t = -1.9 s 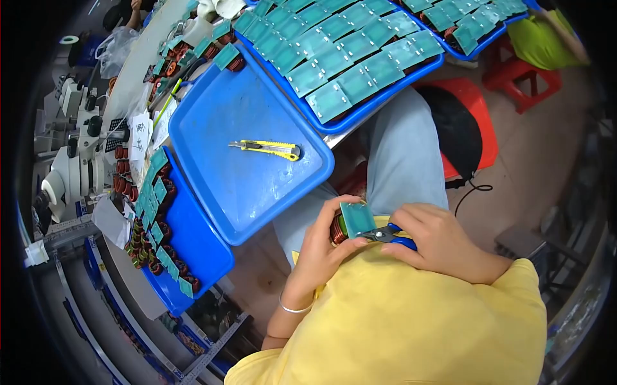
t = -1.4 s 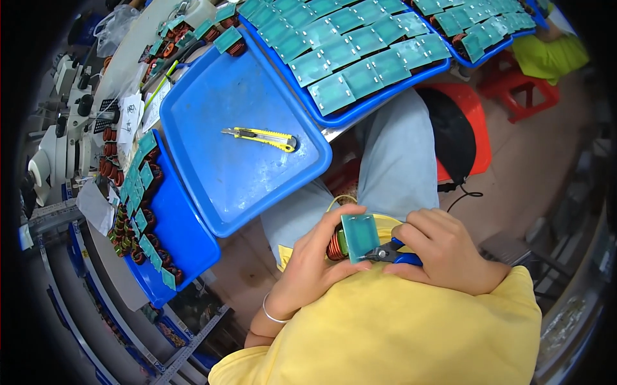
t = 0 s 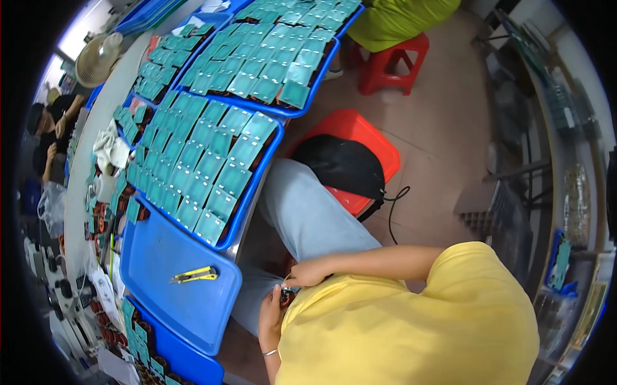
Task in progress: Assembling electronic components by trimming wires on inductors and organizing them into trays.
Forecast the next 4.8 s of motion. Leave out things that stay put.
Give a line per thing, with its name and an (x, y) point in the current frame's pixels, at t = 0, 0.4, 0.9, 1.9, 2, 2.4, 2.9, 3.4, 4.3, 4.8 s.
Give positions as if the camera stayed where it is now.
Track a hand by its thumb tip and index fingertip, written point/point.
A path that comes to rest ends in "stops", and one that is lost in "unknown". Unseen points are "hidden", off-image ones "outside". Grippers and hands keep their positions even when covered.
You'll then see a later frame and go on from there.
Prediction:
blue-handled wire cutters: (290, 282) (286, 271) (295, 279) (290, 298) (290, 293) (292, 285) (293, 277) (294, 300) (297, 305) (297, 286)
copper coil inductor on teal board: (287, 296) (279, 292) (265, 309) (277, 331) (277, 324) (279, 295) (281, 297) (287, 321) (291, 326) (290, 298)
left hand: (277, 285)/(288, 290) (278, 293)/(275, 286) (292, 320)/(263, 289) (310, 336)/(260, 311) (307, 329)/(264, 305) (283, 290)/(289, 295) (281, 298)/(280, 287) (308, 331)/(278, 303) (314, 336)/(280, 307) (287, 291)/(297, 292)
right hand: (285, 289)/(298, 286) (283, 272)/(297, 278) (298, 297)/(296, 273) (299, 313)/(292, 281) (297, 308)/(294, 278) (291, 288)/(308, 281) (292, 288)/(297, 273) (299, 313)/(300, 288) (302, 318)/(300, 292) (289, 288)/(305, 283)

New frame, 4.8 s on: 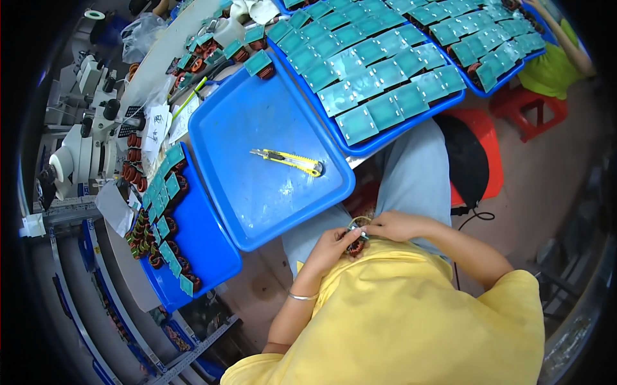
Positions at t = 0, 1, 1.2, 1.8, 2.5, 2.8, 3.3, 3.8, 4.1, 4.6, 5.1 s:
blue-handled wire cutters: (367, 231) (245, 102) (249, 66) (230, 119) (270, 216) (283, 220) (283, 201) (315, 260) (318, 273) (331, 274) (334, 270)
copper coil inductor on teal board: (356, 239) (240, 110) (252, 71) (234, 80) stops
copper coil inductor on teal board: (189, 285) (189, 285) (189, 285) (192, 278) (258, 278) (258, 265) (244, 264) (245, 267) (254, 278) (263, 283) (266, 271)
left hand: (360, 230)/(364, 237) (248, 264)/(233, 234) (195, 265)/(174, 268) (202, 275)/(172, 282) (249, 314)/(245, 201) (300, 306)/(251, 222) (216, 287)/(244, 217) (271, 305)/(245, 222) (305, 297)/(234, 245) (320, 304)/(241, 254) (304, 314)/(258, 226)
right hand: (362, 229)/(373, 233) (255, 117)/(228, 99) (260, 74)/(239, 60) (234, 140)/(223, 131) (290, 303)/(259, 237) (280, 293)/(256, 233) (267, 282)/(278, 201) (321, 284)/(306, 239) (322, 303)/(323, 245) (338, 294)/(325, 248) (330, 300)/(340, 246)

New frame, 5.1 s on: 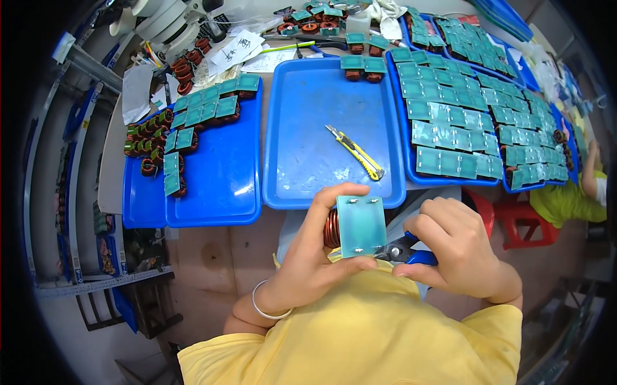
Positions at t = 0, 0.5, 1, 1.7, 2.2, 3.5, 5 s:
blue-handled wire cutters: (404, 251) (398, 254) (398, 258) (416, 230) (419, 235) (401, 246) (368, 244)
copper coil inductor on teal board: (359, 226) (360, 233) (363, 235) (362, 255) (366, 259) (368, 264) (350, 248)
left hand: (387, 275)/(357, 187) (379, 268)/(367, 195) (380, 270)/(370, 199) (377, 284)/(371, 216) (381, 288)/(381, 222) (372, 293)/(380, 236) (352, 246)/(366, 237)
right hand: (388, 277)/(416, 234) (388, 272)/(415, 238) (389, 282)/(417, 241) (401, 255)/(436, 212) (405, 258)/(438, 220) (391, 263)/(415, 240) (363, 270)/(349, 229)

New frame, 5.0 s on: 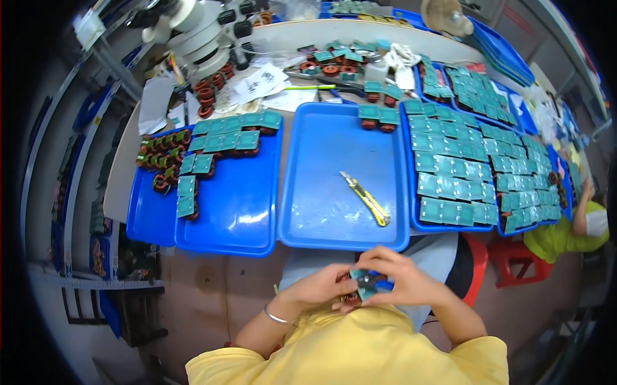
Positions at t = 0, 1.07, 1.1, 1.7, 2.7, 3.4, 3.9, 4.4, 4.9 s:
blue-handled wire cutters: (374, 283) (323, 150) (315, 163) (403, 219) (384, 261) (387, 276) (393, 281) (435, 282) (438, 286)
copper coil inductor on teal board: (355, 286) (348, 115) stops
copper coil inductor on teal board: (186, 207) (226, 221) (233, 221) (341, 253) (342, 239) (355, 260) (366, 264) (413, 287) (422, 296)
left hand: (359, 284)/(371, 277) (243, 235)/(226, 209) (255, 241)/(239, 209) (344, 299)/(345, 215) (359, 261)/(339, 206) (371, 288)/(359, 221) (377, 291)/(371, 232) (403, 319)/(406, 265) (404, 328)/(416, 273)
right hand: (368, 305)/(358, 269) (313, 165)/(310, 149) (304, 184)/(299, 167) (366, 273)/(358, 202) (376, 283)/(390, 243) (384, 293)/(403, 263) (387, 302)/(406, 266) (425, 299)/(445, 273) (427, 305)/(452, 273)

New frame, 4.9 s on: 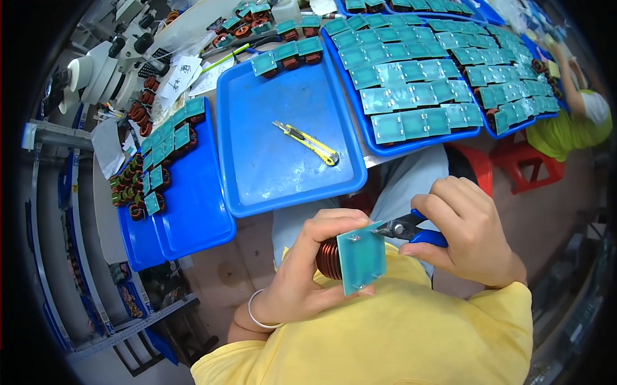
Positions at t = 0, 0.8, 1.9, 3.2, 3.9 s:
blue-handled wire cutters: (408, 228) (396, 221) (374, 222) (233, 70) (333, 185)
copper coil inductor on teal board: (359, 258) (362, 237) (355, 232) (244, 64) (243, 70)
copper coil inductor on teal board: (153, 203) (153, 203) (153, 203) (161, 206) (292, 214)
left hand: (373, 291)/(360, 221) (369, 251)/(365, 229) (366, 243)/(359, 222) (167, 205)/(152, 207) (264, 233)/(294, 187)
right hand: (398, 256)/(423, 206) (392, 236)/(398, 221) (372, 232)/(382, 223) (244, 83)/(235, 63) (306, 263)/(295, 185)

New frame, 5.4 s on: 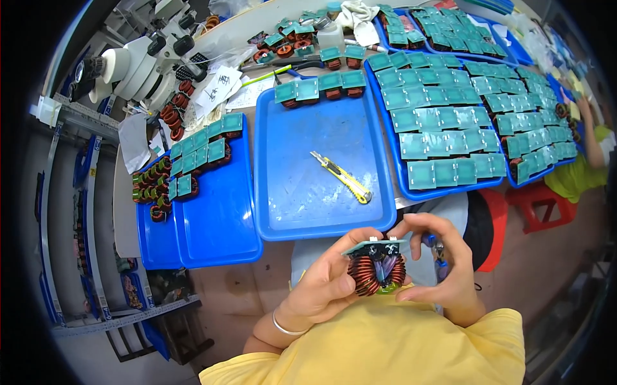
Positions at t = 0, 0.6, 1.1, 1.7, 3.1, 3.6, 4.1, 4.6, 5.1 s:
blue-handled wire cutters: (436, 250) (445, 268) (432, 273) (414, 258) (397, 268) (415, 293) (408, 297) (399, 272) (382, 278)
copper coil inductor on teal board: (376, 263) (382, 273) (375, 254) (374, 274) (385, 264) (397, 266) (398, 275) (389, 258) (362, 278)
left hand: (351, 278)/(378, 235) (352, 296)/(384, 233) (350, 272)/(368, 225) (389, 304)/(373, 238) (385, 262)/(381, 268) (396, 293)/(390, 248) (393, 303)/(393, 249) (390, 275)/(385, 242) (372, 271)/(381, 262)
right hand: (392, 299)/(404, 219) (390, 307)/(407, 236) (387, 291)/(404, 244) (402, 285)/(423, 242) (391, 262)/(398, 278) (409, 308)/(423, 284) (400, 314)/(420, 286) (396, 286)/(408, 273) (375, 295)/(367, 259)

